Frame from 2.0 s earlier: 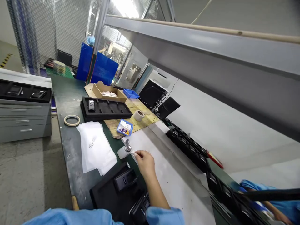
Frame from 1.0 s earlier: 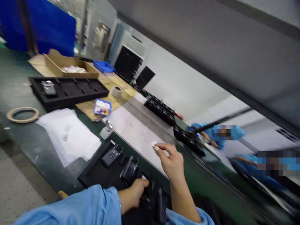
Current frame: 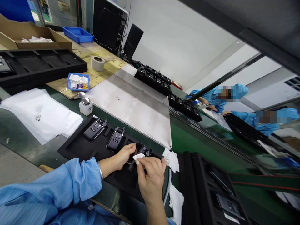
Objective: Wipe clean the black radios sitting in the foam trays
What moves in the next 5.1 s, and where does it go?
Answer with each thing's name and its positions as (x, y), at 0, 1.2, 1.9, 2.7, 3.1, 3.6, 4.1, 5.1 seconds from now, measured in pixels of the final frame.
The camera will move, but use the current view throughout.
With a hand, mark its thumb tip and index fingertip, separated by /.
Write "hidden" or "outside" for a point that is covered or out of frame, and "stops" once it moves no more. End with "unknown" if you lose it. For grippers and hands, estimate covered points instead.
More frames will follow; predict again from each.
small white wipe: (138, 157) (137, 160) (149, 174) (136, 160) (126, 175) (166, 173) stops
black handheld radio: (136, 159) (137, 159) (137, 159) (135, 160) (137, 158) (135, 153) (138, 151) (135, 153)
left hand: (139, 147)/(139, 149) (140, 147)/(140, 148) (141, 145)/(141, 147) (139, 147)/(139, 147) (138, 147)/(138, 147) (139, 145)/(137, 144) (138, 151)/(139, 141) (132, 154)/(137, 142)
right hand: (138, 166)/(135, 165) (140, 168)/(136, 167) (152, 178)/(152, 176) (139, 167)/(136, 166) (134, 178)/(131, 177) (166, 175)/(168, 169) (132, 155)/(143, 145) (147, 163)/(156, 158)

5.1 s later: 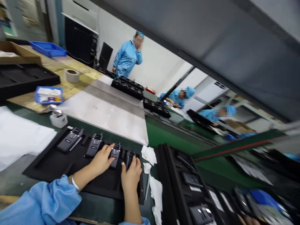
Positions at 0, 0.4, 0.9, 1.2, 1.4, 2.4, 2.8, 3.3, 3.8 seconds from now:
white cleaning cloth: hidden hidden (159, 184) (155, 187) (157, 195) (114, 184) (102, 184) (103, 190) (111, 184)
left hand: (112, 157)/(115, 145) (120, 157)/(120, 143) (111, 158)/(112, 148) (91, 176)/(92, 174) (92, 183)/(88, 180) (114, 185)/(113, 183) (103, 180)/(101, 181) (95, 188)/(97, 187) (99, 179)/(96, 181)
right hand: (126, 163)/(134, 156) (139, 177)/(144, 171) (152, 184)/(151, 179) (161, 174)/(159, 171) (169, 193)/(166, 190) (117, 183)/(113, 181) (106, 194)/(103, 182) (114, 179)/(110, 180) (125, 178)/(124, 175)

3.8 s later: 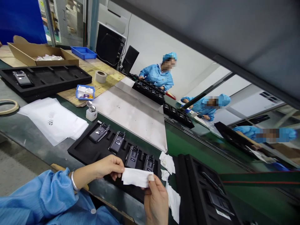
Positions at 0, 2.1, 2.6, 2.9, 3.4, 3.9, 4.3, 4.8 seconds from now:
white cleaning cloth: (137, 178) (120, 170) (116, 165) (106, 140) (93, 109) (90, 109) (110, 116) (128, 142)
left hand: (127, 170)/(122, 172) (122, 168)/(124, 160) (114, 162)/(115, 146) (106, 155)/(110, 145) (96, 146)/(99, 146) (97, 147)/(100, 146) (95, 143)/(99, 141) (105, 134)/(105, 118)

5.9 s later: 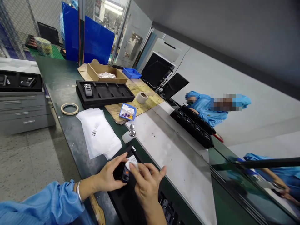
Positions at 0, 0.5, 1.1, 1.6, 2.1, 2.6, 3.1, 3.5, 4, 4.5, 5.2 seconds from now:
white cleaning cloth: (131, 165) (140, 168) (147, 168) (141, 168) (128, 169) (133, 172) (180, 218) outside outside (156, 210) (160, 200)
black handheld radio: (125, 174) (124, 175) (121, 173) (124, 173) (124, 176) (126, 176) (137, 158) (133, 159) stops
black handheld radio: (149, 186) (149, 186) (149, 186) (149, 186) (149, 186) (149, 186) (149, 186) (151, 192) (155, 208) (146, 212) (149, 206)
left hand: (124, 180)/(126, 154) (124, 181)/(126, 154) (123, 182)/(124, 154) (124, 181)/(126, 154) (125, 181)/(129, 155) (126, 181)/(129, 155) (139, 162)/(141, 143) (161, 187)/(162, 162) (153, 221)/(163, 187) (144, 219)/(155, 189) (149, 219)/(158, 184)
right hand: (140, 171)/(131, 166) (143, 171)/(133, 165) (152, 173)/(142, 166) (144, 171)/(134, 165) (140, 175)/(130, 172) (140, 172)/(131, 167) outside/(177, 214) outside outside (168, 219)/(154, 207) (172, 219)/(158, 207)

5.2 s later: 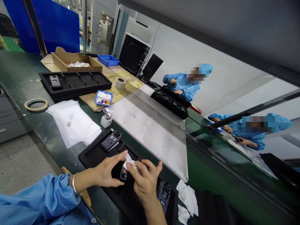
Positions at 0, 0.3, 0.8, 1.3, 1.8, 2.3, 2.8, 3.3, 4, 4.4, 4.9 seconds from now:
white cleaning cloth: (130, 165) (135, 162) (161, 204) outside outside (160, 220) (156, 218) (155, 202) (154, 215) (157, 204) (158, 199)
black handheld radio: (123, 173) (126, 176) (126, 165) (128, 160) stops
black handheld radio: (143, 180) (143, 180) (143, 180) (146, 184) (152, 192) (142, 207) (144, 213) (143, 206) (142, 211) (144, 211) (144, 209)
left hand: (122, 182)/(126, 153) (124, 185)/(130, 159) (130, 172)/(131, 146) (156, 180)/(155, 156) (151, 199)/(160, 172) (144, 217)/(151, 186) (146, 220)/(152, 204) (147, 218)/(152, 201) (147, 218)/(152, 202) (148, 220)/(152, 205) (148, 221)/(152, 202)
right hand: (139, 176)/(128, 171) (144, 171)/(133, 166) (162, 213)/(158, 200) outside/(164, 224) outside outside/(160, 219) outside/(152, 210) (164, 221)/(152, 205) (165, 222)/(152, 207) (166, 222)/(153, 208) (169, 217)/(157, 203)

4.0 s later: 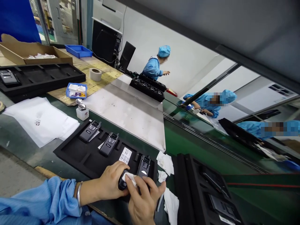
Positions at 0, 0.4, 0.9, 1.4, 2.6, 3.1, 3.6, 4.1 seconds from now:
white cleaning cloth: (130, 179) (132, 170) (134, 166) (160, 189) (159, 194) (160, 194) (162, 204) (162, 190)
black handheld radio: (123, 181) (125, 180) (125, 178) (127, 170) (131, 154) stops
black handheld radio: (144, 167) (144, 167) (144, 167) (144, 167) (155, 170) (155, 201) (155, 205) (156, 202)
left hand: (127, 185)/(130, 170) (128, 185)/(129, 172) (128, 186)/(129, 171) (134, 174)/(131, 155) (156, 177)/(158, 151) (152, 211)/(161, 175) (152, 213)/(163, 175) (151, 210)/(163, 174)
right hand: (139, 180)/(128, 174) (139, 181)/(128, 174) (143, 176)/(133, 169) (158, 196)/(158, 187) (157, 201)/(158, 194) (167, 205)/(160, 193) (172, 207)/(159, 197) (171, 202)/(159, 194)

